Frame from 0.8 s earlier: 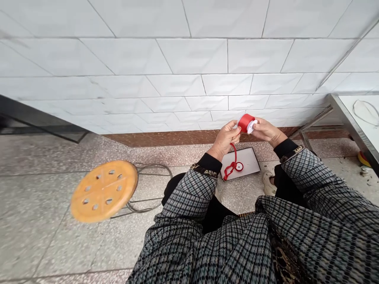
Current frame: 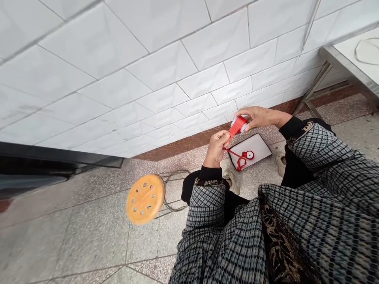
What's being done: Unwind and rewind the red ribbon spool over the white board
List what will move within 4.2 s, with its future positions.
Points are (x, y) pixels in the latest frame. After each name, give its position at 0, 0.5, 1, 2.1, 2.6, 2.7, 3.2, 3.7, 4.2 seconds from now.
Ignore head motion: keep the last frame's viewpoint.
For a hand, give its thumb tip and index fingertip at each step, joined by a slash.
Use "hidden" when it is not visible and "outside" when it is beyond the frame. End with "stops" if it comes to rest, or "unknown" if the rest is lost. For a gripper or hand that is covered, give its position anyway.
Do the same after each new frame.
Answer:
red ribbon spool: (240, 125) (238, 124) (236, 124) (234, 126) (232, 126) (233, 128) (236, 133) (236, 128) (270, 82)
left hand: (233, 131)/(229, 136) (230, 130)/(223, 142) (231, 131)/(226, 141) (230, 127)/(227, 129) (229, 128)/(227, 132) (231, 130)/(227, 133) (236, 134)/(230, 137) (231, 130)/(230, 128) (237, 155)/(238, 154)
right hand: (244, 133)/(234, 121) (242, 131)/(233, 121) (240, 129)/(232, 119) (238, 128)/(229, 120) (235, 127)/(227, 124) (236, 132)/(228, 127) (240, 142)/(229, 133) (236, 135)/(230, 130) (267, 86)/(266, 74)

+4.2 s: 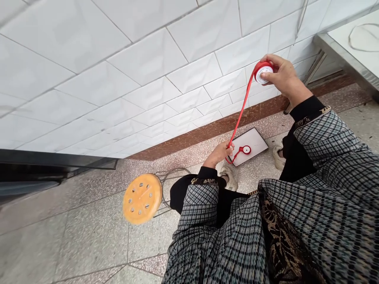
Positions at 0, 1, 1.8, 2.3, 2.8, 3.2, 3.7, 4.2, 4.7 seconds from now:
red ribbon spool: (264, 73) (281, 55) (298, 34) (279, 34) (257, 44) (255, 53) (229, 99) (234, 100) (235, 104)
right hand: (260, 77)/(260, 64) (274, 61)/(280, 46) (292, 36)/(296, 19) (268, 48)/(268, 20) (257, 63)/(247, 40) (249, 65)/(246, 50) (228, 109)/(218, 103) (235, 109)/(226, 103) (235, 112)/(224, 94)

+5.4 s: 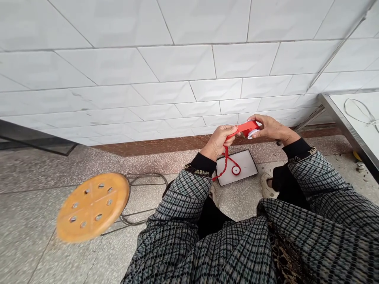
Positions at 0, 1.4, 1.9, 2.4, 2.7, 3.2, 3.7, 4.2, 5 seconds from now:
left hand: (242, 126)/(239, 136) (246, 124)/(239, 133) (246, 126)/(241, 123) (245, 133)/(240, 133) (244, 132)/(239, 130) (242, 129)/(238, 137) (244, 128)/(239, 136) (244, 129)/(242, 125) (241, 132)/(237, 131)
right hand: (249, 138)/(247, 126) (253, 127)/(248, 118) (252, 126)/(244, 115) (246, 141)/(240, 128) (250, 138)/(246, 125) (252, 134)/(248, 120) (252, 131)/(246, 119) (251, 128)/(242, 117) (250, 136)/(244, 124)

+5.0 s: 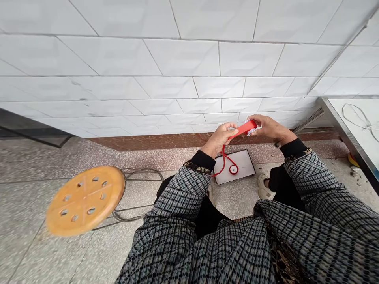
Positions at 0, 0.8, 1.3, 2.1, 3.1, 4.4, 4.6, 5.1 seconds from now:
red ribbon spool: (252, 127) (251, 126) (251, 123) (247, 123) (253, 126) (243, 132) (243, 135) (253, 127)
left hand: (242, 130)/(238, 129) (243, 130)/(236, 136) (244, 126)/(239, 134) (244, 127)/(241, 124) (239, 131)/(232, 135) (243, 132)/(238, 133) (243, 136)/(239, 136) (239, 132)/(233, 138)
right hand: (250, 135)/(245, 123) (250, 134)/(248, 123) (253, 129)/(248, 115) (253, 127)/(241, 117) (252, 134)/(247, 121) (244, 140)/(239, 128) (244, 143)/(238, 133) (251, 135)/(248, 123)

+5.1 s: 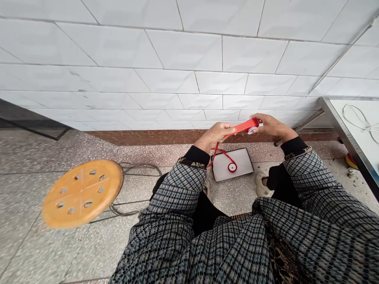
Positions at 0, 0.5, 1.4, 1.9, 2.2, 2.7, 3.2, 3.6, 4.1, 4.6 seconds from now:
red ribbon spool: (253, 125) (250, 123) (245, 121) (249, 123) (251, 121) (249, 119) (245, 119) (242, 132) (253, 123) (251, 119)
left hand: (240, 130)/(233, 135) (245, 125)/(239, 134) (243, 124)/(238, 125) (239, 127)/(236, 125) (238, 124)/(229, 128) (243, 124)/(235, 127) (243, 122)/(239, 120) (242, 133)/(237, 133) (236, 127)/(231, 129) (240, 124)/(231, 128)
right hand: (251, 133)/(248, 121) (254, 127)/(246, 117) (250, 124)/(241, 119) (247, 131)/(245, 121) (251, 128)/(247, 118) (254, 123)/(246, 116) (251, 121)/(240, 116) (242, 140)/(237, 130) (251, 131)/(248, 118) (253, 126)/(247, 113)

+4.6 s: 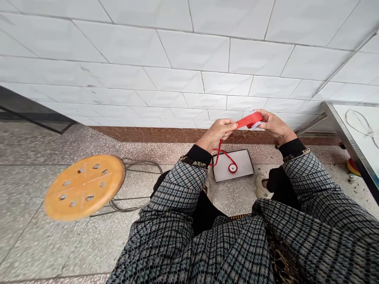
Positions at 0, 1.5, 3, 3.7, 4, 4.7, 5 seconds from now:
red ribbon spool: (254, 120) (243, 134) (247, 121) (250, 125) (250, 124) (248, 121) (246, 124)
left hand: (243, 124)/(235, 128) (244, 135)/(239, 134) (245, 124)/(241, 122) (239, 128)/(234, 130) (239, 127)/(233, 130) (245, 123)/(239, 120) (244, 126)/(240, 124)
right hand: (256, 127)/(250, 113) (244, 142)/(239, 131) (252, 125)/(241, 116) (249, 133)/(245, 121) (250, 131)/(246, 118) (253, 124)/(244, 117) (250, 127)/(242, 120)

